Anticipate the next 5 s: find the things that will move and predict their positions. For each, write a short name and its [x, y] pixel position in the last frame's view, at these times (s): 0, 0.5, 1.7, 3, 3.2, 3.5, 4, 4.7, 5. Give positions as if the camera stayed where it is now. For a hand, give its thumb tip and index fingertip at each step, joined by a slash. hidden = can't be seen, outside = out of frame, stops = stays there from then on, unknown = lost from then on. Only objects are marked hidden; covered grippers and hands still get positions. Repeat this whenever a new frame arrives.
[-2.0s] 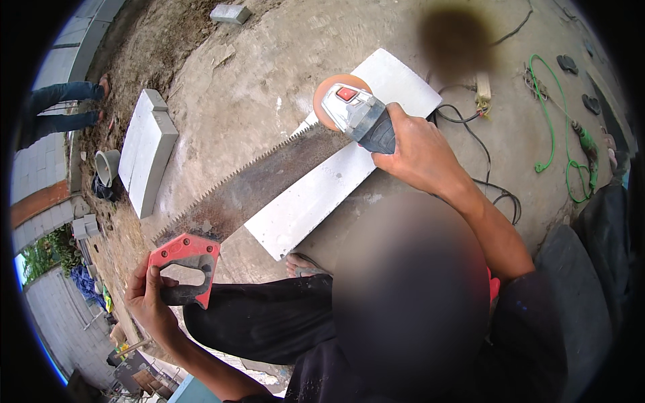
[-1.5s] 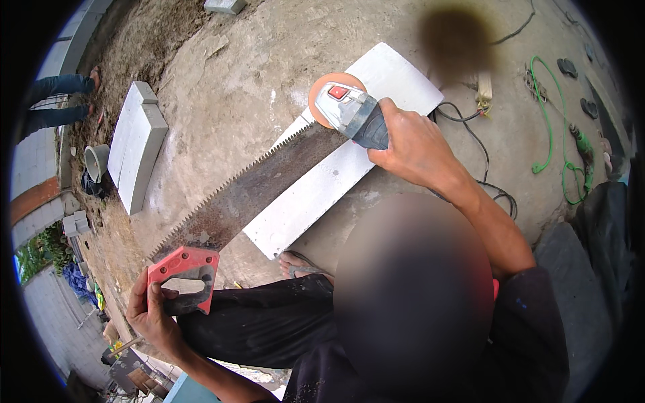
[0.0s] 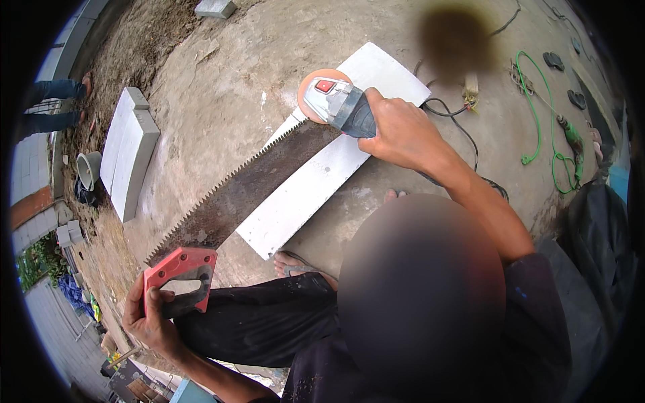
hand saw with red handle: [230, 204] [228, 202] [229, 201] [223, 209] [223, 209] [221, 207] [200, 174] [199, 184] [197, 188]
angle grinder with orange disc: [356, 114] [355, 117] [355, 125] [331, 146] [332, 148] [319, 132] [356, 112] [281, 121] [272, 123]
left hand: [150, 286]/[141, 273] [148, 280]/[142, 268] [150, 282]/[143, 269] [152, 279]/[145, 267] [154, 280]/[146, 267] [150, 277]/[143, 265] [157, 222]/[149, 212] [142, 259]/[150, 237] [139, 264]/[147, 240]
right hand: [372, 139]/[381, 114] [367, 143]/[378, 116] [369, 147]/[378, 119] [349, 169]/[355, 135] [349, 171]/[357, 137] [336, 162]/[347, 130] [348, 137]/[366, 110] [286, 140]/[299, 118] [279, 141]/[290, 120]

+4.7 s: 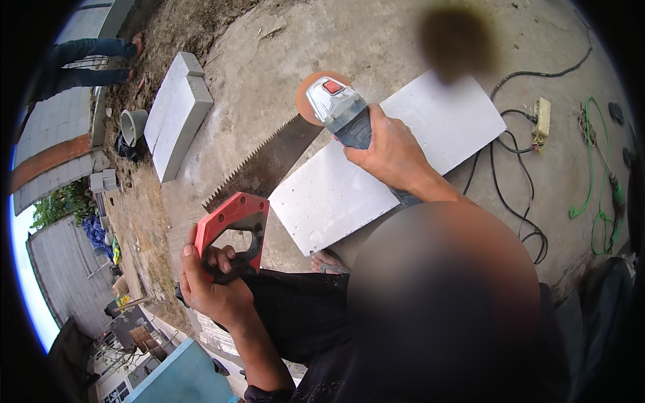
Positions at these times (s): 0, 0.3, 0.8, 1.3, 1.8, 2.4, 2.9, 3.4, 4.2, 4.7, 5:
angle grinder with orange disc: [352, 125] [341, 124] [336, 127] [333, 123] [335, 121] [331, 128] [330, 116] [327, 139] [332, 136] [329, 141] [329, 145]
right hand: [354, 148]/[370, 126] [346, 146]/[360, 125] [344, 147]/[359, 123] [344, 145]/[355, 120] [342, 143]/[356, 115] [343, 151]/[355, 126] [334, 141]/[350, 115] [337, 163]/[352, 135] [342, 162]/[356, 133] [342, 168]/[356, 139] [341, 171]/[353, 142]

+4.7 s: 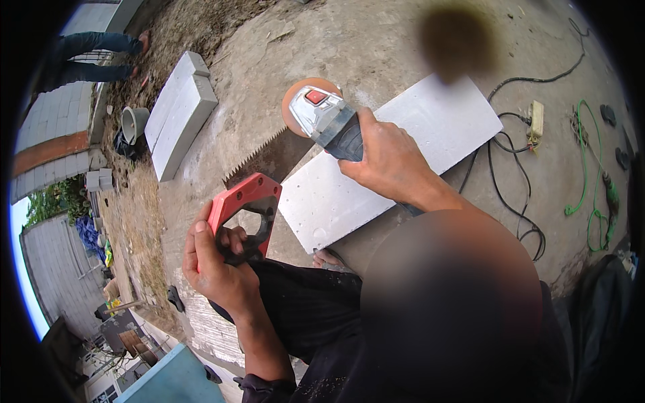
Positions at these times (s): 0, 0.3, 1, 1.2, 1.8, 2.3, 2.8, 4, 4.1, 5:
hand saw with red handle: [265, 166] [266, 167] [295, 189] [341, 189] [370, 182] [370, 180] [352, 155] [295, 149] [303, 149] [292, 178]
angle grinder with orange disc: [341, 134] [340, 137] [466, 131] [486, 143] [495, 157] [503, 161] [513, 176] [461, 151] [465, 155] [366, 156]
left hand: [196, 225]/[209, 203] [196, 225]/[209, 205] [283, 230]/[275, 223] [362, 294]/[350, 275] [397, 294]/[387, 271] [354, 190]/[336, 169] [310, 62]/[313, 70] [247, 220]/[250, 213] [251, 227]/[255, 220] [279, 232]/[291, 231]
right hand: [353, 159]/[366, 133] [351, 162]/[363, 136] [445, 141]/[454, 115] [477, 155]/[488, 136] [477, 170]/[488, 155] [481, 171]/[492, 157] [498, 185]/[508, 167] [443, 173]/[452, 142] [444, 177]/[453, 145] [371, 185]/[378, 145]

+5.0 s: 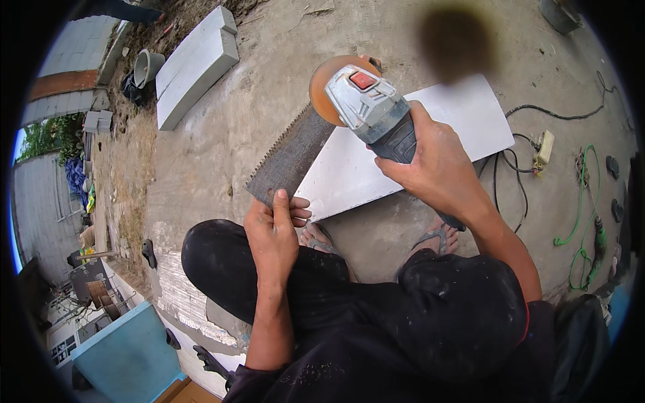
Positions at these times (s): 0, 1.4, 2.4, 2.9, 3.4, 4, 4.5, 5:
hand saw with red handle: [307, 136] [298, 145] [300, 145] [300, 145] [299, 144] [302, 140] [315, 83] [505, 61]
angle grinder with orange disc: [388, 129] [356, 138] [353, 136] [354, 141] [350, 135] [357, 134] [446, 114] [558, 193]
left hand: [280, 189]/[291, 191] [283, 187]/[291, 195] [283, 185]/[290, 193] [284, 186]/[291, 194] [284, 187]/[291, 196] [286, 180]/[294, 190] [268, 116]/[272, 131] [412, 49]/[402, 83]
right hand: [388, 157]/[401, 122] [364, 160]/[378, 125] [358, 159]/[373, 124] [362, 164]/[375, 129] [358, 159]/[374, 127] [363, 159]/[377, 123] [422, 133]/[444, 107] [538, 188]/[556, 175]

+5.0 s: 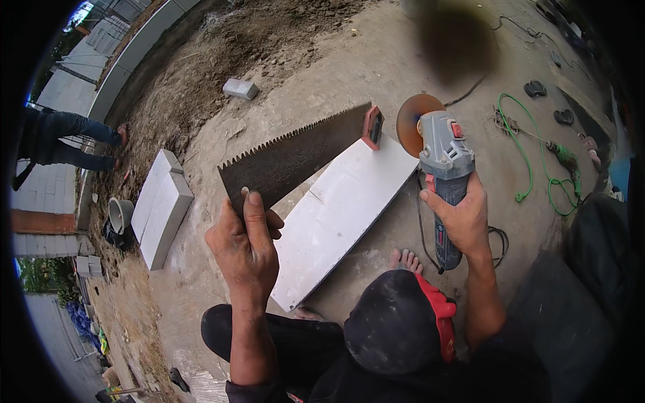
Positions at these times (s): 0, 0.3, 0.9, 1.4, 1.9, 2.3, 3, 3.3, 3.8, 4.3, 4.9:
hand saw with red handle: [305, 149] [308, 155] [292, 168] [294, 171] [297, 172] [291, 170] [281, 171] [279, 180] [274, 188] [276, 187] [281, 182]
angle grinder with orange disc: [448, 176] [420, 175] [369, 170] [372, 175] [373, 176] [363, 166] [375, 175] [344, 183] [331, 191] [330, 191] [331, 178]
left hand: [249, 190]/[262, 204] [256, 201]/[264, 209] [260, 203]/[266, 222] [263, 207]/[268, 225] [268, 212]/[269, 222] [263, 208]/[266, 221] [254, 201]/[255, 214] [256, 208]/[255, 220] [259, 210]/[258, 224] [263, 212]/[261, 222] [265, 208]/[264, 221]
right hand: [425, 188]/[439, 164] [397, 194]/[414, 169] [358, 194]/[372, 160] [361, 200]/[377, 164] [362, 201]/[380, 166] [355, 190]/[374, 154] [355, 197]/[377, 168] [335, 205]/[348, 175] [324, 211]/[340, 182] [321, 209]/[340, 178] [319, 198]/[337, 171]

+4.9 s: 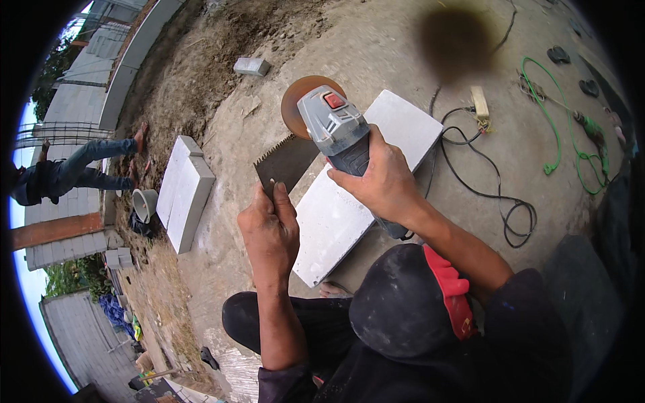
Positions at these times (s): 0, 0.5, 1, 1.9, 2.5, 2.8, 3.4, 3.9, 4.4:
hand saw with red handle: [294, 156] [290, 160] [287, 163] [287, 161] [288, 164] [285, 165] [285, 165] [284, 167] [286, 161]
angle grinder with orange disc: [348, 149] [351, 159] [347, 162] [343, 156] [344, 162] [344, 163] [345, 163] [341, 164] [341, 157]
right hand: [336, 171]/[355, 140] [341, 181]/[356, 151] [338, 184]/[354, 152] [332, 179]/[351, 146] [334, 185]/[353, 150] [333, 185]/[351, 151] [335, 186]/[351, 150] [332, 187]/[351, 151] [331, 182]/[350, 146]

